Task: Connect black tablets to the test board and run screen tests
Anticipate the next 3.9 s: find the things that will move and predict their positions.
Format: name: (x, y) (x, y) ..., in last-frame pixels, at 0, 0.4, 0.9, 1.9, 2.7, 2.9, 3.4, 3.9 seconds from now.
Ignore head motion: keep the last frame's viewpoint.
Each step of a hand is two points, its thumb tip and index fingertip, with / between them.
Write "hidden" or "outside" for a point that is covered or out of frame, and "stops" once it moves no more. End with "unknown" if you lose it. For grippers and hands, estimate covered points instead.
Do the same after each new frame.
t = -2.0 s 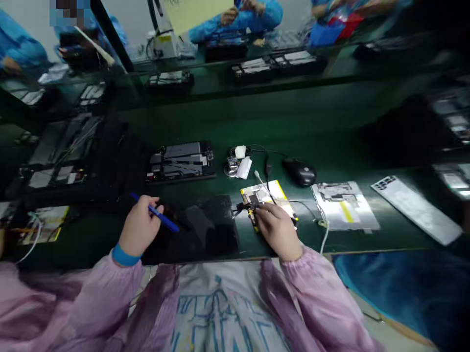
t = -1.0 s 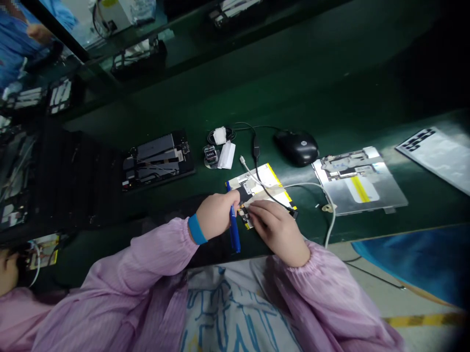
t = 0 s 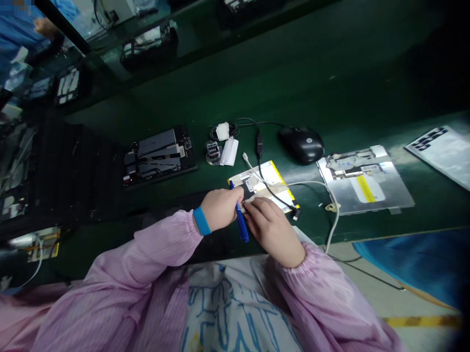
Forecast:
black touchscreen tablet: (187, 206) (187, 206) (187, 206) (186, 239) (180, 243) (173, 247) (189, 238) (191, 240)
blue pen: (240, 215) (240, 215) (240, 214) (125, 245) (115, 251) (100, 253) hidden hidden
yellow-edged test board: (264, 191) (262, 191) (262, 191) (233, 223) stops
left hand: (239, 204)/(239, 204) (239, 204)/(239, 204) (239, 204)/(238, 205) (128, 235)/(120, 238) (119, 240)/(117, 244) (110, 280)/(113, 278) (128, 227)/(127, 223) (126, 230)/(123, 224)
right hand: (246, 216)/(242, 204) (246, 216)/(239, 205) (247, 218)/(239, 203) (248, 200)/(244, 185) (179, 279)/(171, 259) (177, 271)/(172, 246) (174, 285)/(159, 272) (140, 242)/(136, 225)

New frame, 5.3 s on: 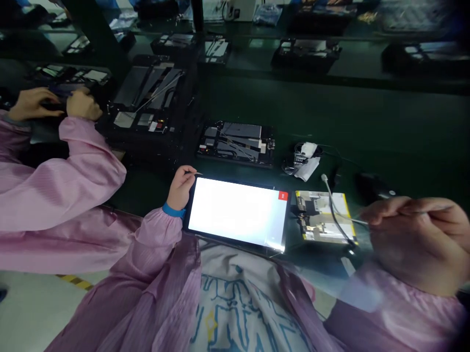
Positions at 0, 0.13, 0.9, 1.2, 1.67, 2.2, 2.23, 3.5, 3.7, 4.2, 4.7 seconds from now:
clear protective film: (356, 264) (355, 270) (258, 254) (298, 230) (294, 193) (326, 162) (325, 162) (278, 207) (259, 221) (240, 236) (240, 211)
right hand: (410, 210)/(402, 207) (413, 220)/(410, 220) outside/(239, 295) (329, 205)/(318, 193) (322, 112)/(301, 134) (326, 101)/(304, 122) (328, 101)/(303, 122) (350, 156)/(309, 171) (331, 225)/(291, 207) (214, 307)/(198, 277) (226, 225)/(218, 213)

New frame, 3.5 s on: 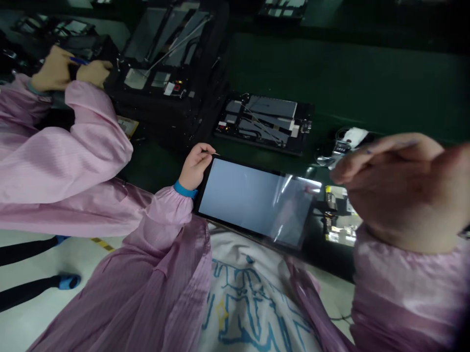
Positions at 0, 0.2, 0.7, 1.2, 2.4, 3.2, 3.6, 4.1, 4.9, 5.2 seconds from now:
black touchscreen tablet: (256, 203) (256, 203) (255, 202) (254, 198) (252, 199) (248, 192) stops
white USB cable: (441, 241) (441, 241) (441, 241) (441, 241) (441, 241) (381, 171) (420, 194) outside outside outside
clear protective film: (312, 200) (286, 215) (255, 226) (257, 199) hidden hidden hidden hidden hidden hidden
left hand: (215, 155)/(211, 153) (213, 155)/(210, 153) (210, 154)/(207, 152) (211, 153)/(208, 151) (214, 158)/(211, 153) (211, 150)/(206, 145) (212, 150)/(206, 144) (215, 147)/(204, 142) stops
right hand: outside/(376, 158) (401, 235)/(337, 204) (221, 293)/(206, 260) (239, 211)/(232, 198) (260, 236)/(250, 223) (370, 191)/(372, 195) (399, 199)/(371, 192) (341, 208)/(322, 214) (324, 211)/(315, 221) (320, 209)/(320, 222)

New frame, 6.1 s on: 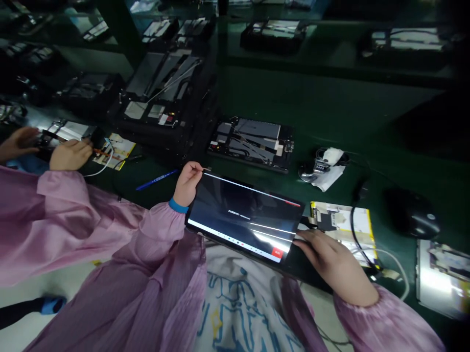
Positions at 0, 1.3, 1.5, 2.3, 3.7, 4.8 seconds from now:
black touchscreen tablet: (245, 216) (236, 206) (237, 206) (240, 215) (236, 211) (237, 208)
white USB cable: (393, 257) (420, 265) (418, 265) (397, 263) (416, 262) (400, 248)
black adapter cable: (353, 227) (353, 227) (353, 227) (353, 227) (353, 227) (337, 206)
left hand: (204, 171)/(199, 170) (210, 162)/(201, 160) (211, 162)/(201, 160) (205, 168)/(199, 165) (209, 164)/(199, 161) (213, 164)/(202, 160)
right hand: (296, 244)/(294, 236) (305, 224)/(311, 240) (302, 224)/(308, 241) (299, 238)/(293, 235) (326, 243)/(339, 217) (344, 245)/(341, 242)

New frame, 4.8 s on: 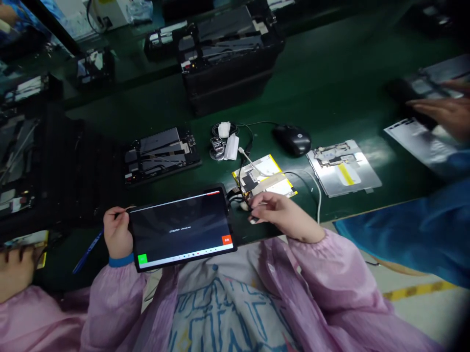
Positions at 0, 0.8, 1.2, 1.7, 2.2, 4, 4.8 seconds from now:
black touchscreen tablet: (182, 229) (183, 228) (183, 228) (183, 230) (186, 234) (171, 245) (171, 245)
black tablet with exposed taped back: (228, 41) (228, 41) (228, 41) (228, 41) (228, 41) (121, 93) (103, 94)
left hand: (131, 210)/(121, 211) (131, 209)/(122, 210) (131, 211)/(122, 211) (129, 213)/(122, 212) (131, 216)/(126, 216) (122, 223)/(127, 221) (123, 224)/(125, 223)
right hand: (252, 212)/(256, 207) (232, 214)/(231, 201) (229, 215)/(230, 204) (268, 215)/(269, 210) (290, 213)/(294, 215) (163, 79)/(173, 90) (138, 80)/(146, 82)

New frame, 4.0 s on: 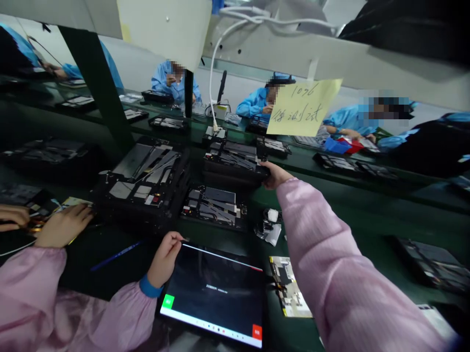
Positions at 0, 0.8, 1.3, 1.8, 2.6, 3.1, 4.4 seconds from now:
black touchscreen tablet: (214, 291) (215, 292) (215, 296) (218, 294) (222, 292) (221, 288) (228, 288)
yellow-edged test board: (291, 286) (291, 286) (291, 286) (291, 286) (291, 286) (291, 286) (303, 283)
black tablet with exposed taped back: (236, 158) (225, 153) (236, 176) (230, 184) (222, 196) stops
right hand: (259, 162)/(262, 171) (246, 156)/(250, 159) (266, 184)/(263, 184) unknown

